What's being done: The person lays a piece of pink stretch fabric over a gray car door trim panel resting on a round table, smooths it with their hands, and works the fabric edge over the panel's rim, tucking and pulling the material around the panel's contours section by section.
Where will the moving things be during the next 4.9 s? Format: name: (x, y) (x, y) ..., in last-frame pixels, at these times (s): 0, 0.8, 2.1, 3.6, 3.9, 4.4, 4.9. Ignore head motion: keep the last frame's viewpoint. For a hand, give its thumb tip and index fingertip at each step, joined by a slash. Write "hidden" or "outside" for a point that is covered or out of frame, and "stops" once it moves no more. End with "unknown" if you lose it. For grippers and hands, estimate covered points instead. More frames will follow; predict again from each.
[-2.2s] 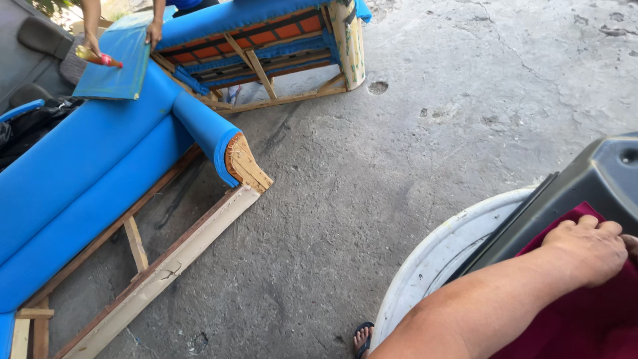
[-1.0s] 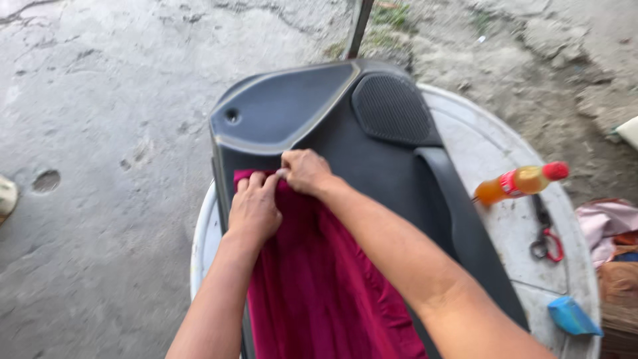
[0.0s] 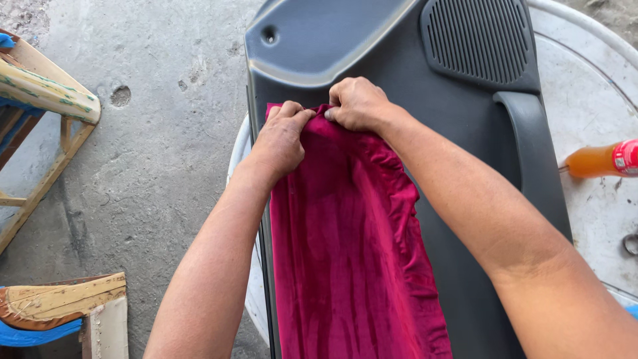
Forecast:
left hand: (292, 139)/(313, 113) (311, 132)/(313, 124) (300, 142)/(320, 116) (314, 139)/(330, 126) (308, 139)/(332, 125) (312, 142)/(335, 126) (316, 134)/(331, 127)
right hand: (327, 116)/(335, 110) (328, 116)/(337, 113) (327, 122)/(335, 105) (332, 112)/(343, 105) (338, 133)/(355, 126) (343, 127)/(350, 124) (341, 128)/(351, 124)

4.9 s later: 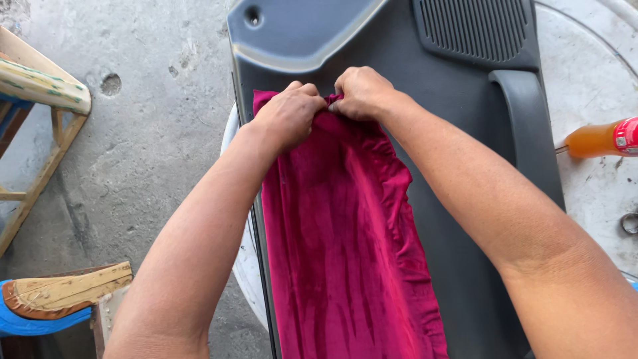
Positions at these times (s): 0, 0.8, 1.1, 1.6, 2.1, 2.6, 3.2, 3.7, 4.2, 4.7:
pink stretch fabric: (343, 249) (342, 238) (342, 238) (343, 236) (351, 237) (350, 240) (349, 242) (348, 240) (349, 233) (348, 238)
left hand: (308, 117)/(323, 109) (292, 92)/(278, 71) (300, 111)/(277, 43) (298, 100)/(269, 46) (277, 70)/(273, 62) (280, 87)/(274, 89) (289, 93)/(275, 92) (289, 95)/(280, 94) (291, 90)/(279, 89) (302, 139)/(296, 114)
right hand: (333, 110)/(344, 105) (329, 111)/(338, 106) (330, 110)/(338, 104) (331, 93)/(330, 72) (305, 129)/(299, 98) (305, 128)/(307, 93) (300, 129)/(302, 96) (300, 131)/(298, 100) (304, 135)/(296, 95) (310, 130)/(300, 92)

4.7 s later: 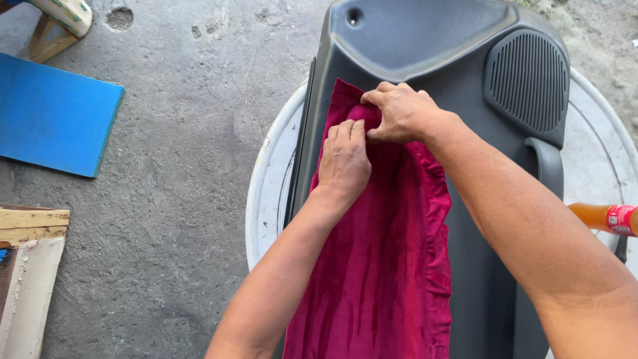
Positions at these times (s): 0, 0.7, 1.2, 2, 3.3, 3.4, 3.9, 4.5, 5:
pink stretch fabric: (371, 244) (363, 245) (356, 247) (360, 251) (361, 212) (360, 217) (362, 229) (365, 230) (360, 240)
left hand: (360, 141)/(363, 117) (354, 123)/(352, 104) (376, 189)/(371, 161) outside/(337, 335) (352, 175)/(333, 142) (344, 187)/(327, 154) (336, 312)/(323, 280) (391, 350)/(385, 316) (364, 357)/(343, 328)
right hand: (367, 136)/(365, 100) (362, 134)/(363, 98) outside/(489, 338) outside outside outside outside outside outside

